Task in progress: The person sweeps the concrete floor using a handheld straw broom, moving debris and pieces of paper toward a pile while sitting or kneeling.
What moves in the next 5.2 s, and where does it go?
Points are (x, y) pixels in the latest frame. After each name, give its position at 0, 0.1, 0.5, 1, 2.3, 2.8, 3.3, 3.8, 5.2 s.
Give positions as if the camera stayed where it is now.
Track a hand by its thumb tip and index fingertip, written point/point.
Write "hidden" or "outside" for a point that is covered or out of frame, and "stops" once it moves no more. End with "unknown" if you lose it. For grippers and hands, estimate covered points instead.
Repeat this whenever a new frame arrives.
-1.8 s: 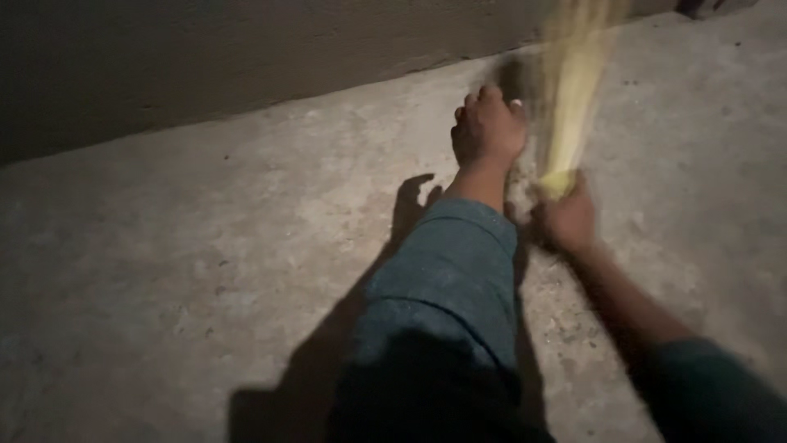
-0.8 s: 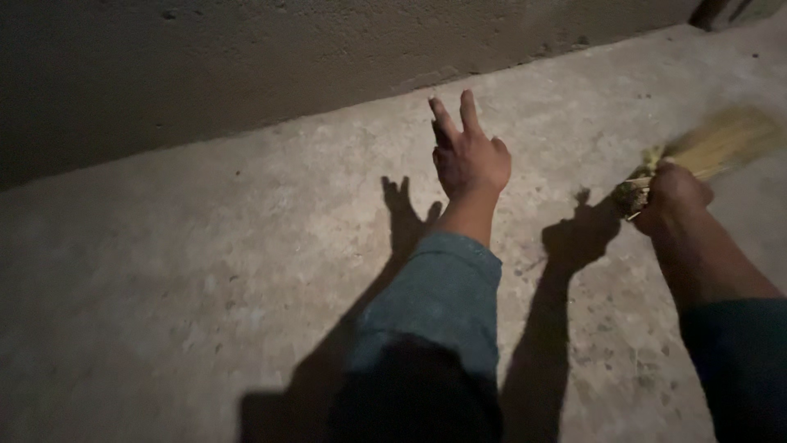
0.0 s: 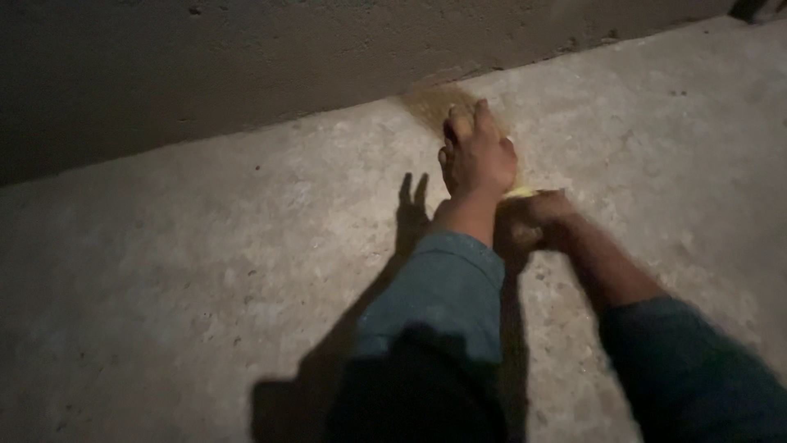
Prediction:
straw hand broom: (445, 116) (553, 147) (631, 111) (679, 66) (684, 108) (549, 142) (687, 182) (782, 283) outside
left hand: (503, 138)/(477, 96) (506, 142)/(480, 99) (519, 130)/(491, 95) (588, 91)/(563, 49) (714, 80)/(692, 46) (667, 142)/(642, 113) (711, 138)/(683, 104) (599, 168)/(576, 141) outside
right hand: (515, 205)/(508, 207) (562, 190)/(552, 197) (618, 148)/(620, 151) (658, 104)/(661, 110) (657, 115)/(642, 124) (608, 223)/(604, 216) (665, 249)/(682, 241) (742, 327)/(760, 340) outside

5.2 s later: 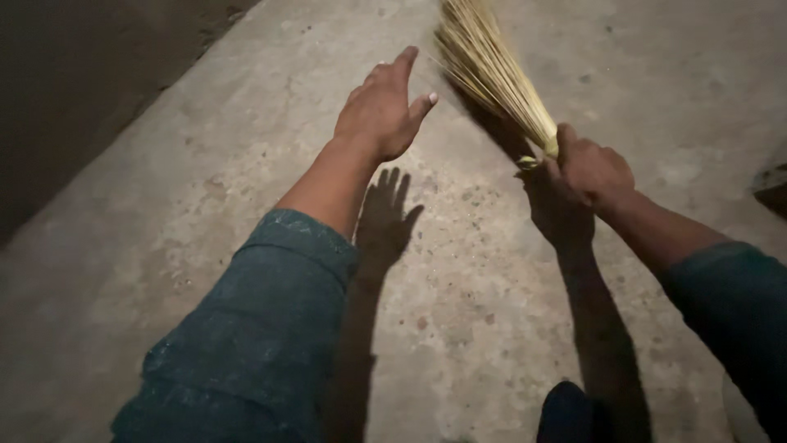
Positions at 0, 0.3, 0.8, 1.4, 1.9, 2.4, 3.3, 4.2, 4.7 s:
straw hand broom: (508, 89) (479, 205) (451, 155) (491, 97) (570, 84) (556, 97) outside (274, 79) (335, 48)
left hand: (432, 97)/(409, 52) (453, 99)/(427, 47) (461, 86)/(432, 56) (484, 84)/(453, 68) (504, 22)/(479, 15) (478, 19)/(457, 27) outside/(307, 20) outside (273, 1)/(273, 12)
right hand: (542, 163)/(561, 147) (552, 215)/(527, 182) (514, 183)/(506, 155) (520, 152)/(525, 146) (553, 143)/(555, 150) (529, 150)/(540, 161) (487, 39)/(512, 17) (381, 81)/(373, 52) (384, 88)/(378, 78)

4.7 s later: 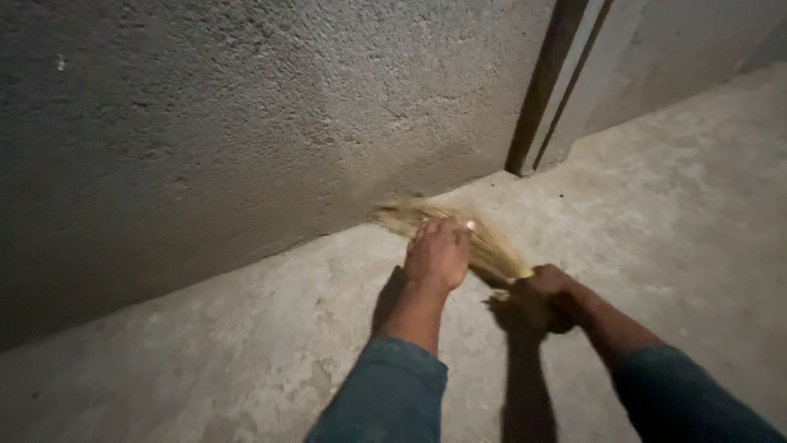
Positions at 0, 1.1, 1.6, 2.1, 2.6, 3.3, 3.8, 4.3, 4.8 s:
straw hand broom: (484, 250) (364, 277) (410, 234) (577, 233) (636, 59) outside (543, 181) (690, 250) (670, 261)
left hand: (467, 225)/(454, 222) (513, 233)/(491, 216) (489, 238)/(464, 221) (517, 211)/(492, 190) (591, 116)/(558, 82) outside (573, 126)/(546, 104) (619, 190)/(589, 168) (678, 198)/(625, 169)
right hand: (522, 310)/(515, 292) (489, 335)/(484, 298) (479, 314)/(484, 296) (572, 261)/(575, 274) (551, 177)/(596, 162) (594, 16)/(584, 25) (525, 214)/(518, 223) (659, 265)/(649, 276) (660, 288)/(651, 299)

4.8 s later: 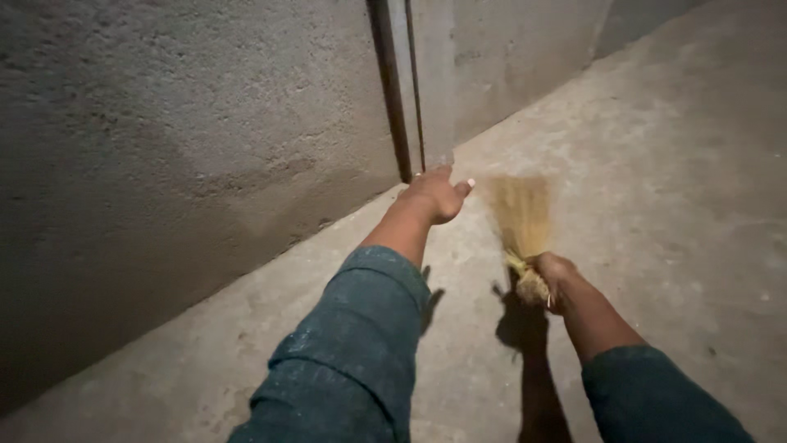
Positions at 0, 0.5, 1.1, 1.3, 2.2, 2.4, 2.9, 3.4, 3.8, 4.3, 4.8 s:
straw hand broom: (525, 236) (537, 225) (433, 260) (449, 242) (657, 268) (545, 285) (575, 236) (620, 241) (497, 252) (574, 254) (543, 394)
left hand: (472, 181)/(445, 165) (456, 208)/(433, 195) (533, 236)/(515, 215) (526, 236)/(506, 220) (553, 238)/(534, 216) (559, 239)/(541, 218) (535, 226)/(522, 221) (495, 251)/(481, 244) (563, 263)/(544, 265) (588, 285)/(581, 290) (492, 350)/(515, 345)
right hand: (521, 260)/(518, 272) (528, 257)/(536, 261) (482, 309)/(482, 282) (491, 308)/(500, 283) (647, 331)/(679, 322) (597, 354)/(601, 314) (597, 309)/(618, 287) (637, 302)/(664, 291) (576, 338)/(580, 319) (622, 287)/(613, 297) (630, 282)/(640, 284)

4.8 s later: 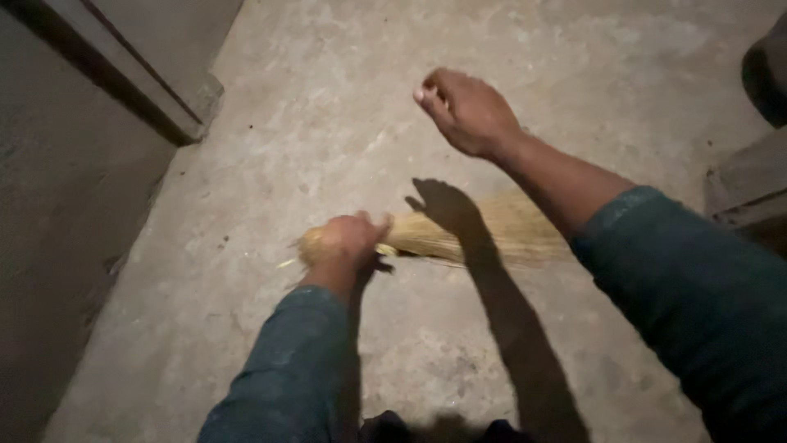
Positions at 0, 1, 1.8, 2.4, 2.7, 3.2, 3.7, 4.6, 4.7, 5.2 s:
straw hand broom: (430, 236) (422, 99) (601, 223) (551, 174) (519, 77) (653, 174) (599, 116) (548, 100) (521, 83) (587, 92)
left hand: (372, 239)/(386, 219) (434, 166)/(414, 128) (557, 234)/(545, 228) (528, 208)/(517, 181) (517, 115)/(485, 118) (535, 116)/(515, 119) (536, 49)/(514, 66) (496, 68)/(475, 80) (501, 65)/(481, 81) (536, 65)/(516, 81)
right hand: (422, 94)/(431, 91) (530, 108)/(548, 99) (600, 107)/(615, 108) (581, 132)/(611, 135) (539, 118)/(523, 140) (598, 172)/(613, 189) (550, 138)/(562, 149) (514, 121)/(511, 130) (509, 110)/(507, 117) (553, 116)/(548, 129)

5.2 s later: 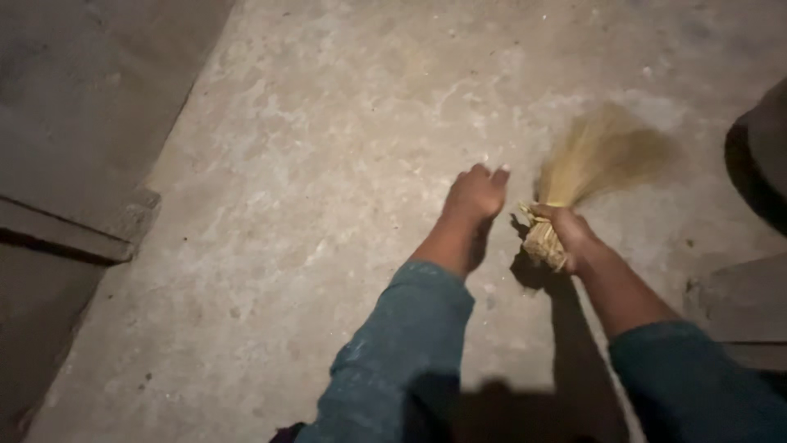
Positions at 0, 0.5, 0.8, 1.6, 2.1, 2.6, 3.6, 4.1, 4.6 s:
straw hand broom: (573, 182) (493, 112) (435, 285) (458, 268) (471, 134) (540, 124) (329, 191) (444, 102) (443, 126)
left hand: (507, 167)/(488, 175) (425, 130)/(425, 118) (437, 151)/(440, 121) (377, 165)/(383, 129) (364, 163)/(368, 135) (331, 164)/(332, 128) (309, 172)/(289, 120) (271, 162)/(245, 111) (265, 171)/(250, 125)
right hand: (534, 209)/(531, 221) (534, 187)/(560, 154) (513, 294)/(488, 255) (553, 274)/(508, 243) (531, 216)/(532, 161) (577, 179)/(586, 153) (413, 217)/(388, 194) (509, 169)/(503, 127) (499, 178)/(492, 142)

